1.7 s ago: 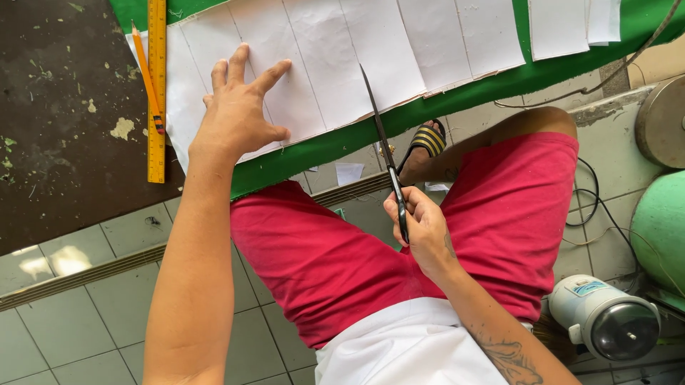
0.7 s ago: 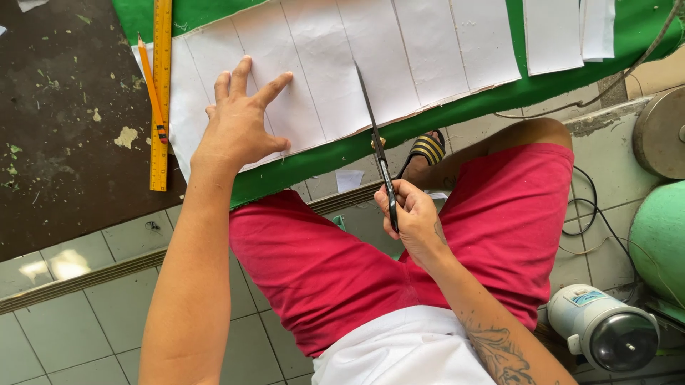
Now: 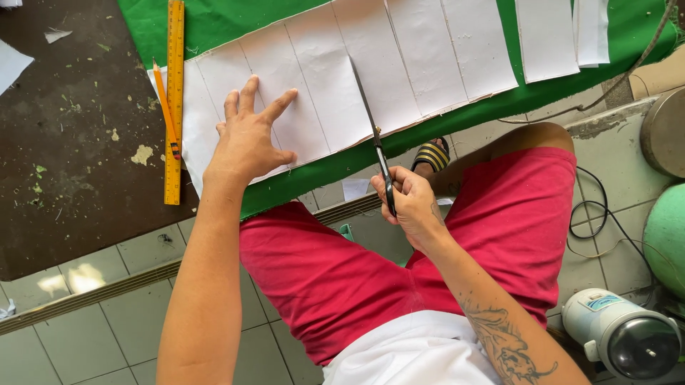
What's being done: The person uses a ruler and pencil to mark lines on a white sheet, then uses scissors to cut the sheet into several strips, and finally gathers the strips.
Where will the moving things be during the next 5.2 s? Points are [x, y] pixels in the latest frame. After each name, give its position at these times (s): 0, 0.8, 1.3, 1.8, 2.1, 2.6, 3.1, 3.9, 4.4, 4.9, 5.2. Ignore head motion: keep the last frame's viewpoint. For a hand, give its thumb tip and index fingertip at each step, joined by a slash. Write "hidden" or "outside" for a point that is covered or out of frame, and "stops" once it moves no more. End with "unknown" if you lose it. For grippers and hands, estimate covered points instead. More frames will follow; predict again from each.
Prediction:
black scissors: [377, 139] [370, 121] [359, 95] [358, 90] [350, 84] [351, 84] [351, 81] [380, 246] [356, 226] [352, 212] [350, 213]
left hand: [294, 160]/[293, 94] [293, 161]/[292, 95] [293, 161]/[292, 95] [292, 163]/[292, 97] [291, 164]/[290, 97] [290, 164]/[290, 99] [291, 163]/[290, 98] [296, 165]/[268, 100] stops
right hand: [372, 177]/[374, 185] [363, 156]/[367, 166] [354, 131]/[359, 144] [354, 124]/[358, 138] [344, 118]/[350, 133] [349, 118]/[353, 131] [342, 114]/[348, 129] [392, 289]/[383, 292] [366, 271]/[359, 270] [356, 255]/[358, 261] [353, 257]/[359, 267]

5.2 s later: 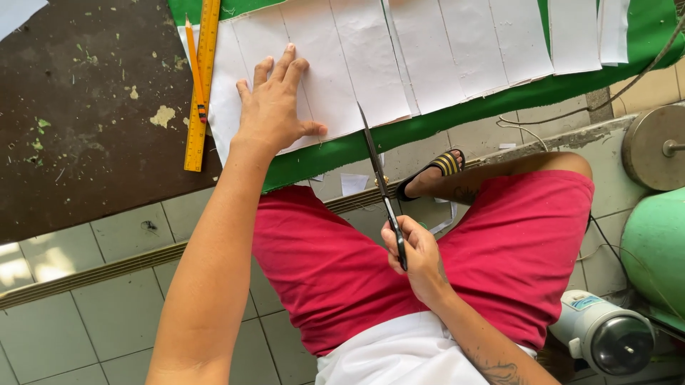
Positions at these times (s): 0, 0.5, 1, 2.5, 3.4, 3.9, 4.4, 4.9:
black scissors: [382, 186] [386, 181] [374, 168] [362, 131] [357, 106] [351, 85] [351, 81] [348, 78]
right hand: [385, 230]/[388, 241] [402, 214]/[387, 223] [376, 211]/[377, 218] [359, 171]/[363, 183] [349, 142]/[351, 152] [344, 120]/[347, 135] [343, 117]/[346, 131] [335, 112]/[338, 125]

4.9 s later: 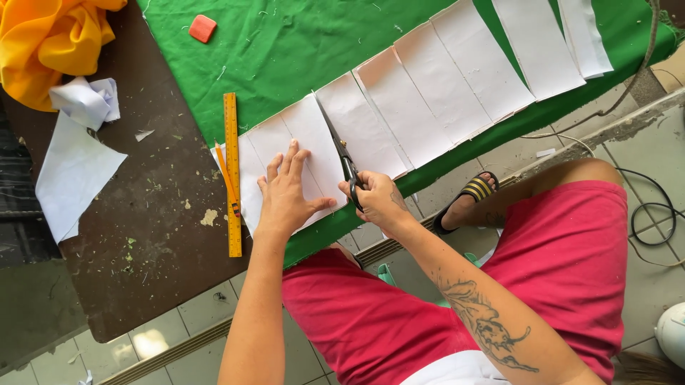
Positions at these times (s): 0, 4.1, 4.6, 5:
black scissors: [344, 153] hidden [393, 300] [372, 288]
left hand: [339, 205]/[310, 156] [273, 227]/[258, 193] [282, 231]/[264, 186] [281, 233]/[264, 190]

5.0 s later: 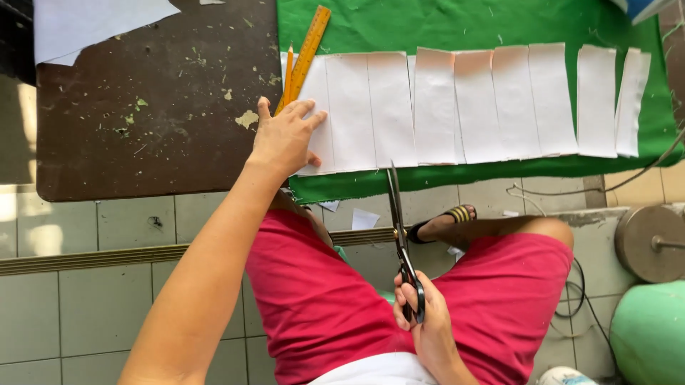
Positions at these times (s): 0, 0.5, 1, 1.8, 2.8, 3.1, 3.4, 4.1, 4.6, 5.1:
black scissors: [401, 244] [385, 216] [384, 206] [380, 183] [380, 170] [381, 157] [380, 151] [379, 133] [378, 121] [377, 118]
right hand: [404, 284]/[395, 284] [382, 258]/[382, 260] [378, 248]/[379, 251] [373, 222]/[374, 227] [371, 203]/[373, 211] [372, 189]/[375, 198] [368, 181]/[372, 191] [366, 162]/[367, 171] [368, 149]/[367, 159] [364, 144]/[364, 154]

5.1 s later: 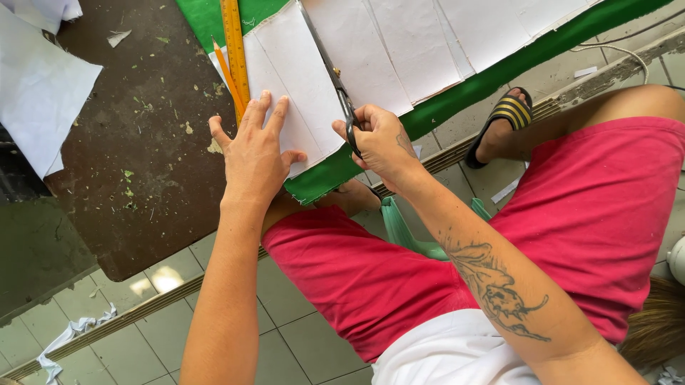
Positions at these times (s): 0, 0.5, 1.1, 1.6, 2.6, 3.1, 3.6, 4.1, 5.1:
black scissors: [336, 81] [379, 144] [372, 234] [350, 211] [348, 210] [332, 182] [325, 176] [316, 159] [297, 134]
left hand: [305, 158]/[284, 101] [304, 159]/[280, 109] [309, 152]/[285, 117] [294, 146]/[285, 111] [295, 147]/[283, 113] [294, 151]/[275, 120] stops
right hand: [335, 120]/[342, 129] [388, 204]/[390, 202] [387, 278]/[388, 279] [359, 256]/[364, 256] [359, 254]/[365, 255] [338, 227]/[346, 229] [335, 220]/[348, 226] [322, 202]/[332, 205] [302, 175]/[315, 181]

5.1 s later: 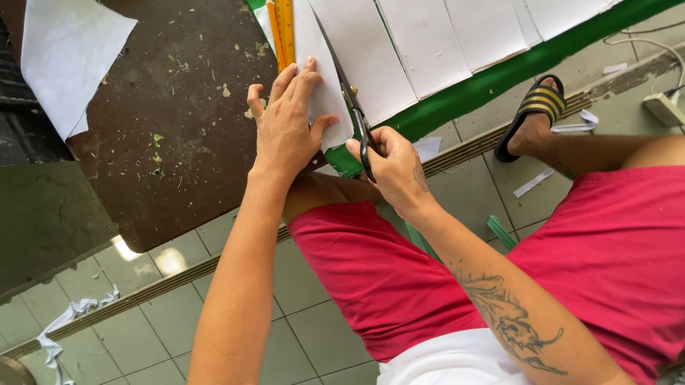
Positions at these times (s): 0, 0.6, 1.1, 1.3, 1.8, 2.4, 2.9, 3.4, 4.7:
black scissors: [348, 96] [345, 82] [342, 72] [341, 71] [341, 66] [595, 155] [618, 96] [643, 83] [662, 72]
white strip with orange underside: [366, 62] [366, 62] [366, 62] [366, 62] [366, 62] [366, 62] [374, 56] [422, 73] outside
left hand: [333, 118]/[320, 84] [330, 117]/[319, 84] [330, 115]/[320, 84] [340, 117]/[320, 84] [341, 118]/[322, 84] [339, 37]/outside [346, 24]/[331, 6] [337, 52]/[357, 50] outside
right hand: [350, 142]/[361, 150] [342, 124]/[357, 138] [337, 116]/[349, 125] [339, 115]/[348, 126] [339, 112]/[346, 120] [599, 186]/[573, 190] [600, 127]/[591, 133] [608, 111]/[615, 114] [620, 105]/[613, 101]

